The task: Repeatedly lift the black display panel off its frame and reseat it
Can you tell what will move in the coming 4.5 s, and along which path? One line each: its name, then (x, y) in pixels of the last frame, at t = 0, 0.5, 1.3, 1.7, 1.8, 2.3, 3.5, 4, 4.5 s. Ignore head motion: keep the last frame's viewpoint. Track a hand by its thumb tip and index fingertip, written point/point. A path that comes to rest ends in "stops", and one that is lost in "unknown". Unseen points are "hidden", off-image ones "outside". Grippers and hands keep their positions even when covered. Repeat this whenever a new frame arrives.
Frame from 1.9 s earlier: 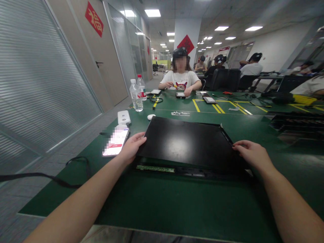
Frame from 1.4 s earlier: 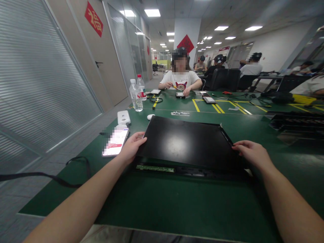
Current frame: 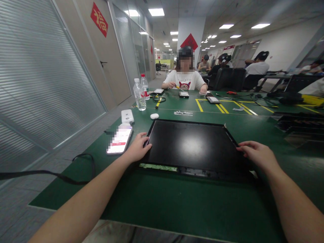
left hand: (153, 145)/(151, 143) (153, 145)/(151, 142) (155, 160)/(158, 147) (152, 162)/(159, 149) (153, 162)/(160, 150) (151, 162)/(161, 152) (147, 142)/(149, 139) (146, 142)/(151, 140) (146, 142)/(151, 140)
right hand: (240, 147)/(239, 147) (240, 147)/(239, 147) (238, 147)/(237, 148) (238, 146)/(236, 146) (236, 146)/(234, 146) (234, 147)/(231, 147) (239, 147)/(236, 147) (240, 155)/(233, 149) (242, 156)/(232, 150)

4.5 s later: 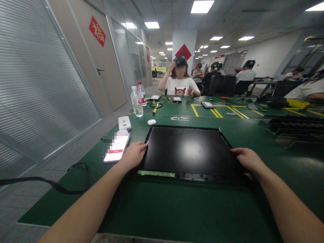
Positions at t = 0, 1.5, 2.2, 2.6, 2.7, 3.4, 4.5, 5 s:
black display panel: (189, 151) (187, 146) (188, 149) (188, 147) (188, 147) (188, 147) (187, 147) (187, 143)
left hand: (144, 149)/(149, 147) (146, 143)/(146, 138) (147, 146)/(144, 137) (148, 146)/(146, 136) (148, 146)/(146, 136) (148, 150)/(152, 140) (154, 145)/(150, 138) (155, 144)/(151, 135)
right hand: (237, 159)/(228, 153) (234, 154)/(229, 153) (233, 153)/(229, 153) (232, 154)/(229, 152) (232, 154)/(229, 153) (231, 154)/(229, 153) (232, 153)/(228, 151) (231, 147)/(230, 147)

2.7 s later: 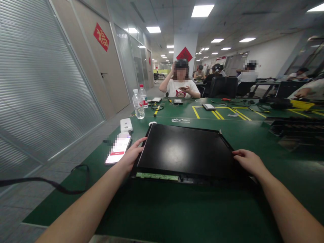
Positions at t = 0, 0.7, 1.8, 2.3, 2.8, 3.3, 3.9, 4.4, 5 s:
black display panel: (188, 149) (189, 149) (188, 149) (188, 145) (196, 142) (209, 143) (247, 141) (275, 139) (261, 140)
left hand: (149, 148)/(147, 138) (149, 152)/(153, 142) (154, 148)/(150, 141) (155, 147)/(152, 137) (146, 138)/(147, 135) (147, 140)/(150, 142) (152, 156)/(153, 150) (153, 158)/(154, 151) (153, 159)/(154, 152)
right hand: (234, 156)/(231, 155) (233, 156)/(231, 155) (233, 156)/(230, 153) (232, 149)/(231, 149) (246, 145)/(239, 142) (256, 149)/(262, 146) unknown

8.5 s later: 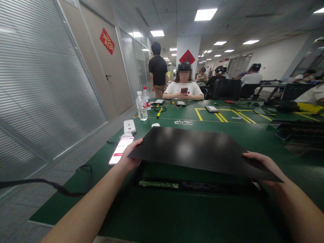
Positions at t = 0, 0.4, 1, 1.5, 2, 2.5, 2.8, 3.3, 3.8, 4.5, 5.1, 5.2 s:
black display panel: (194, 148) (188, 147) (186, 149) (189, 150) (190, 150) (191, 151) (191, 151) stops
left hand: (144, 142)/(147, 137) (142, 141)/(144, 134) (145, 143)/(147, 135) (151, 146)/(152, 139) (151, 148)/(152, 140) (151, 149)/(152, 143) (153, 145)/(152, 144) (152, 145)/(153, 142) (153, 146)/(151, 142) (153, 146)/(151, 143) (154, 148)/(153, 146) (155, 148)/(154, 145)

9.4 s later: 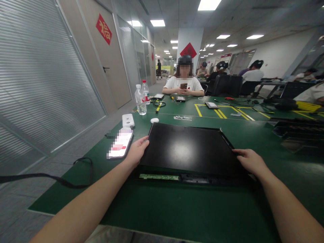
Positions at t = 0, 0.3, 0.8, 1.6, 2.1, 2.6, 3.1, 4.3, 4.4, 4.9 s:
left hand: (152, 141)/(152, 136) (152, 142)/(154, 137) (152, 141)/(153, 138) (153, 140)/(153, 137) (149, 144)/(151, 141) (149, 146)/(150, 144) (150, 146)/(149, 144) stops

